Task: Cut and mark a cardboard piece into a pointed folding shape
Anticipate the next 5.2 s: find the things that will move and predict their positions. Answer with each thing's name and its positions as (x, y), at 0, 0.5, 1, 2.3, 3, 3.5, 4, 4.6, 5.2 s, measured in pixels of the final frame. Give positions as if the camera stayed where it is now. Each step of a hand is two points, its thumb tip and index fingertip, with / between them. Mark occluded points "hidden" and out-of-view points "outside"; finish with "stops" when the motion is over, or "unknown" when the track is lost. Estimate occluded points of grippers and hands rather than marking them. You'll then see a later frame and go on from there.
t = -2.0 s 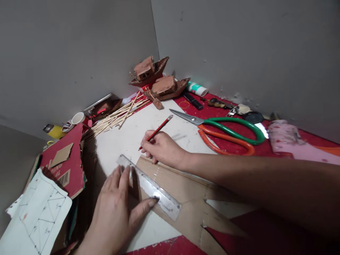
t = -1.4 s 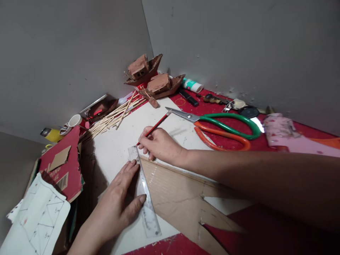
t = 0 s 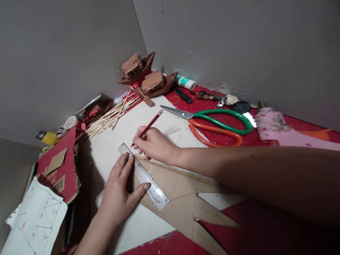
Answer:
clear plastic ruler: (143, 176) (144, 176) (144, 176) (145, 176) (145, 177) (143, 182) (144, 184) (143, 179) (143, 182)
red and black pencil: (147, 128) (147, 128) (145, 134) (139, 137) (142, 136) (148, 128) stops
left hand: (145, 183)/(133, 156) (145, 182)/(134, 155) (147, 184)/(133, 157) (148, 184)/(134, 157) (148, 184)/(134, 158) (145, 196)/(133, 167) (136, 194)/(136, 177) (125, 193)/(133, 177) (160, 217)/(145, 182)
right hand: (135, 140)/(135, 142) (135, 141)/(135, 143) (137, 149)/(137, 151) (138, 157)/(138, 160) (139, 157)/(141, 160) (139, 145)/(138, 146) (139, 145)/(137, 147) (138, 147)/(137, 148) (138, 148)/(137, 149)

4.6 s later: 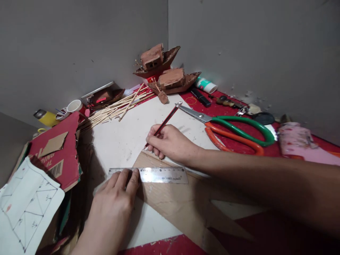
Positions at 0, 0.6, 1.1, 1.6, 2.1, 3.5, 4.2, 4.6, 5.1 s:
clear plastic ruler: (149, 175) (148, 178) (147, 176) (148, 176) (148, 183) (147, 177) stops
left hand: (128, 187)/(137, 172) (164, 218)/(151, 179) (168, 222)/(150, 179) (166, 221)/(148, 178) (166, 233)/(148, 182) (165, 221)/(150, 176) (166, 227)/(152, 177) (166, 221)/(150, 176) (167, 220)/(147, 178)

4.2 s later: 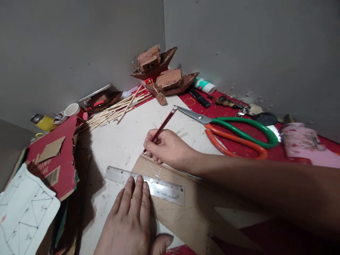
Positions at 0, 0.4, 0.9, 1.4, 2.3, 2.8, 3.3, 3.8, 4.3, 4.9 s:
red and black pencil: (160, 130) (160, 129) (161, 131) (161, 134) (161, 135) (155, 146) (152, 155) (151, 156) (150, 153) (151, 155)
left hand: (168, 236)/(151, 183) (168, 230)/(150, 182) (168, 229)/(147, 183) (170, 236)/(147, 186) (170, 235)/(149, 184) (172, 237)/(148, 185) (170, 237)/(149, 183) (170, 236)/(149, 183) stops
right hand: (146, 145)/(147, 149) (147, 145)/(147, 149) (144, 147)/(145, 149) (143, 150)/(143, 151) (143, 152)/(142, 153) (141, 161)/(140, 163) (140, 166)/(139, 170) (140, 168)/(141, 173) (150, 170)/(154, 172) (153, 173)/(159, 173)

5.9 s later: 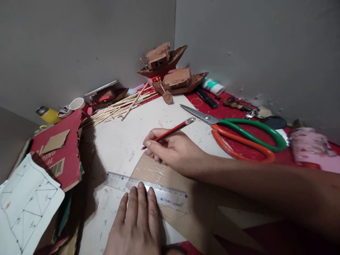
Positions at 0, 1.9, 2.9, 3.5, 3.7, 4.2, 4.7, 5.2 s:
clear plastic ruler: (147, 192) (146, 214) (138, 238) (127, 240) (126, 240) (126, 236) (154, 198) (158, 190)
red and black pencil: (168, 133) (165, 135) (163, 137) stops
left hand: (173, 248)/(151, 192) (149, 242)/(143, 196) (125, 241)/(133, 242) (118, 246)/(136, 232) (120, 230)/(120, 201) (125, 219)/(114, 206) (127, 158)/(116, 151) (158, 193)/(146, 156)

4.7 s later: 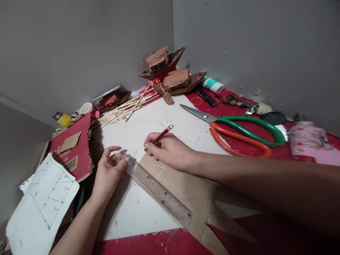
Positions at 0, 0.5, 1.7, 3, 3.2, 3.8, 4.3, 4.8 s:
clear plastic ruler: (156, 190) (159, 183) (149, 188) (150, 185) stops
red and black pencil: (159, 137) (161, 136) (160, 135) (160, 134) (160, 134) (160, 142) (158, 143) (156, 145)
left hand: (131, 155)/(122, 149) (159, 186)/(148, 153) (148, 189)/(138, 154) unknown
right hand: (146, 145)/(147, 151) (147, 143)/(148, 149) (147, 142)/(148, 149) (148, 141)/(149, 148) (148, 141)/(150, 148) (149, 153)/(148, 154) (149, 155)/(149, 157) (148, 156)/(148, 159)

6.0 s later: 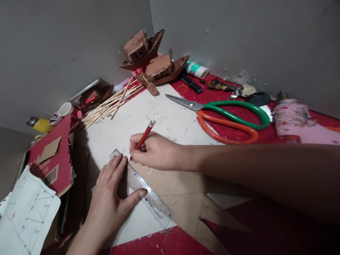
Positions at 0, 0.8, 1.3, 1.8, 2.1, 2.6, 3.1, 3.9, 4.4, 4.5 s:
red and black pencil: (142, 140) (143, 145) (142, 148) (139, 151) (137, 156) (135, 160) (151, 120) (147, 147) stops
right hand: (136, 154)/(135, 157) (135, 157)/(134, 161) (134, 158)/(133, 163) (134, 162)/(137, 166) (139, 171)/(139, 175) (142, 178)/(141, 178) (135, 145)/(136, 148) (136, 160)/(135, 163) (135, 161)/(136, 165) (137, 163)/(138, 167)

